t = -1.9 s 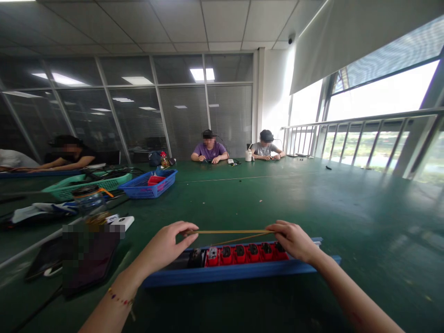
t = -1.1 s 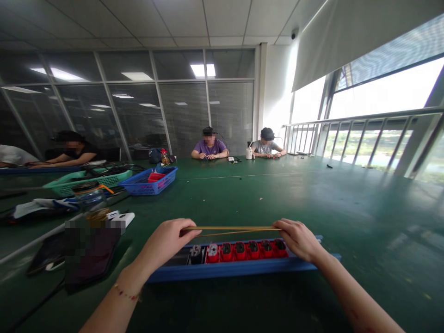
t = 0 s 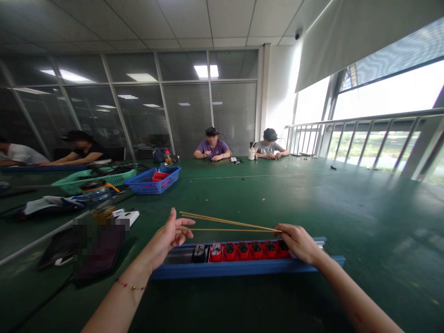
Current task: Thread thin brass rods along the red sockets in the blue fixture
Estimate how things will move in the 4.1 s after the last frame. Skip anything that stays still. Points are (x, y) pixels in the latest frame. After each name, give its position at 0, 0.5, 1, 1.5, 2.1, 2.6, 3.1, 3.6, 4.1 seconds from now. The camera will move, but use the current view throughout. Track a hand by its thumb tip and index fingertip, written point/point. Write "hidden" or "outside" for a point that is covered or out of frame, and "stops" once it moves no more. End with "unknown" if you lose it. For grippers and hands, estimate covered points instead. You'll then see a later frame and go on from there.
thin brass rod: (230, 221) (235, 230) (241, 223) (240, 240) (240, 243) (241, 242) (260, 224) (234, 231) (232, 231)
thin brass rod: (230, 223) (235, 232) (241, 225) (239, 241) (240, 245) (241, 244) (245, 244) (241, 244) (232, 232)
thin brass rod: (232, 230) (235, 234) (241, 227) (239, 243) (240, 247) (241, 247) (245, 246) (241, 247) (237, 248)
left hand: (178, 212)/(195, 222) (196, 224)/(197, 227) (192, 223)/(194, 229) (196, 238)/(195, 244) (198, 240)/(198, 244) (198, 240)/(200, 243) (198, 241)/(199, 241) (191, 243)/(187, 253) (180, 217)/(182, 221)
right hand: (283, 233)/(276, 238) (284, 234)/(273, 232) (282, 227)/(278, 224) (284, 236)/(284, 240) (284, 240)/(283, 241) (283, 239)/(288, 246) (303, 212)/(305, 225) (276, 229)/(274, 228) (277, 231)/(273, 230)

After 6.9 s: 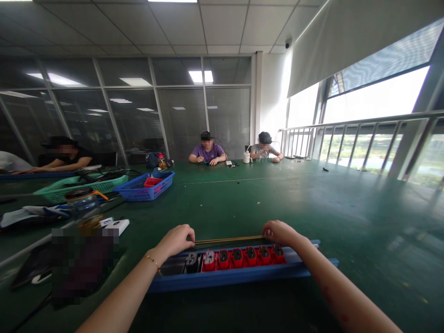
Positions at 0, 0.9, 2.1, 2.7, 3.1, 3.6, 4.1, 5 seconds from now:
thin brass rod: (228, 239) (232, 227) (237, 248) (239, 241) (245, 232) (229, 238) stops
thin brass rod: (228, 240) (232, 227) (237, 249) (241, 250) (241, 251) (238, 250) (237, 249) (228, 238)
thin brass rod: (228, 242) (232, 228) (237, 252) (241, 253) (242, 254) (237, 254) (233, 255) (233, 255)
left hand: (194, 244)/(193, 244) (192, 233)/(195, 232) (196, 249)/(194, 252) (195, 251)/(194, 253) (195, 252)/(194, 250) (187, 250)/(184, 259) (185, 249)/(184, 253) (192, 240)/(192, 243)
right hand: (269, 236)/(264, 237) (276, 227)/(271, 228) (279, 244)/(275, 245) (282, 229)/(277, 232) (292, 215)/(285, 211) (272, 235)/(266, 235) (270, 235)/(265, 235) (270, 237)/(262, 231)

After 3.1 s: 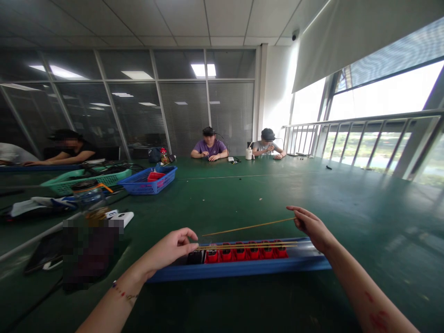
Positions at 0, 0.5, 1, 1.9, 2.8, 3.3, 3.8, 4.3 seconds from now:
thin brass rod: (248, 227) (232, 232) (230, 233) (231, 231) (230, 231) (230, 231) (232, 231) (234, 229)
thin brass rod: (244, 244) (241, 243) (240, 243) (231, 232) (230, 232) (230, 232) (232, 232) (234, 231)
thin brass rod: (244, 247) (240, 247) (235, 248) (235, 248) (236, 247) (231, 230) (232, 234) (234, 233)
left hand: (199, 244)/(198, 242) (191, 242)/(188, 250) (189, 241)/(188, 245) (196, 233)/(195, 235) (191, 250)/(194, 250) (182, 224)/(183, 229) (199, 235)/(200, 234) (195, 234)/(202, 231)
right hand: (295, 211)/(288, 207) (274, 230)/(268, 230) (272, 230)/(267, 230) (272, 232)/(264, 226) (273, 230)/(267, 231) (273, 223)/(266, 219) (272, 229)/(267, 226) (274, 229)/(267, 229)

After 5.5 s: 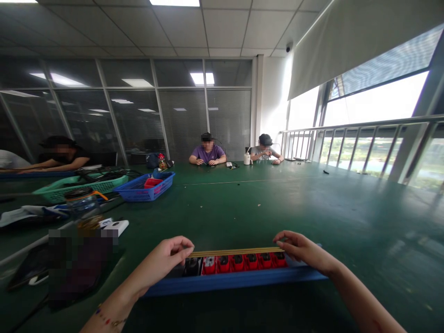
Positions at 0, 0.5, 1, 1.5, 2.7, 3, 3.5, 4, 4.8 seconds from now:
thin brass rod: (236, 249) (238, 250) (239, 248) (242, 234) (226, 240) (227, 242) (229, 241) (226, 242) (230, 240)
thin brass rod: (236, 251) (238, 253) (239, 254) (243, 252) (225, 242) (227, 243) (229, 242) (226, 244) (230, 242)
thin brass rod: (236, 253) (238, 256) (240, 256) (241, 257) (232, 257) (232, 257) (232, 257) (234, 254) (229, 244)
left hand: (193, 247)/(194, 249) (195, 251)/(195, 257) (194, 253)/(196, 255) (193, 252)/(191, 257) (183, 236)/(183, 240) (194, 247)/(191, 249) (197, 240)/(194, 244) (183, 254)/(186, 258) (194, 244)/(194, 243)
right hand: (280, 243)/(275, 244) (280, 245)/(276, 249) (281, 240)/(288, 249) (282, 218)/(284, 230) (270, 239)/(266, 236) (266, 242)/(264, 238) (268, 241)/(268, 239) (268, 241)/(268, 239) (270, 245)/(268, 241)

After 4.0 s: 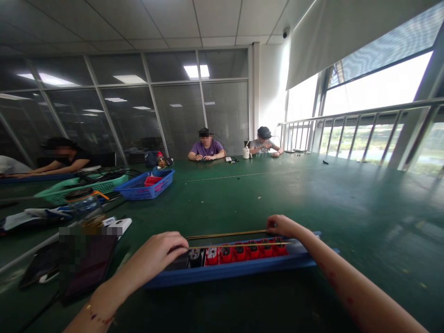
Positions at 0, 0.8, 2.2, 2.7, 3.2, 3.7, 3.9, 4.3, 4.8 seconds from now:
thin brass rod: (228, 234) (231, 233) (234, 233) (232, 239) (236, 242) (237, 243) (238, 243) (258, 227) (236, 233)
thin brass rod: (228, 236) (231, 234) (234, 233) (232, 240) (236, 245) (237, 245) stops
thin brass rod: (235, 245) (231, 236) (234, 235) (233, 243) (237, 248) (239, 247) (240, 247) (245, 247) (241, 248)
left hand: (185, 247)/(188, 251) (196, 238)/(197, 236) (189, 235)/(192, 232) (191, 240)/(192, 242) (194, 245)/(194, 249) (194, 245)/(195, 249) (195, 245)/(195, 249) (194, 245)/(196, 249) (189, 243)/(192, 249)
right hand: (269, 231)/(269, 230) (270, 235)/(268, 231) (280, 225)/(277, 227) (274, 233)/(277, 238) (273, 236)/(276, 238) (278, 234)/(287, 245) (279, 234)/(287, 245) (305, 209)/(307, 218) (277, 224)/(281, 227)

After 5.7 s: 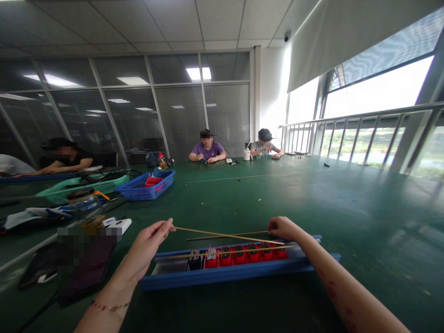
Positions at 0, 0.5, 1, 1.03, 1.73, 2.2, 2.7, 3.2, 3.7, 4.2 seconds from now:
thin brass rod: (229, 236) (228, 237) (231, 235) (231, 236) (233, 234) (233, 234) (230, 235) (229, 237) (230, 223) (239, 234)
thin brass rod: (229, 236) (230, 236) (231, 236) (231, 236) (233, 236) (233, 236) (230, 237) (229, 238) (230, 224) (239, 235)
thin brass rod: (232, 252) (232, 252) (232, 252) (232, 252) (229, 246) (240, 227) (231, 238) (230, 239) (231, 226) (240, 236)
right hand: (271, 233)/(270, 232) (272, 232)/(268, 231) (275, 228)/(277, 231) (277, 230)/(280, 233) (280, 233)/(280, 236) (285, 219)/(284, 226) (267, 233)/(269, 233) (270, 235)/(265, 234) (265, 219)/(260, 215) (272, 237)/(269, 229)

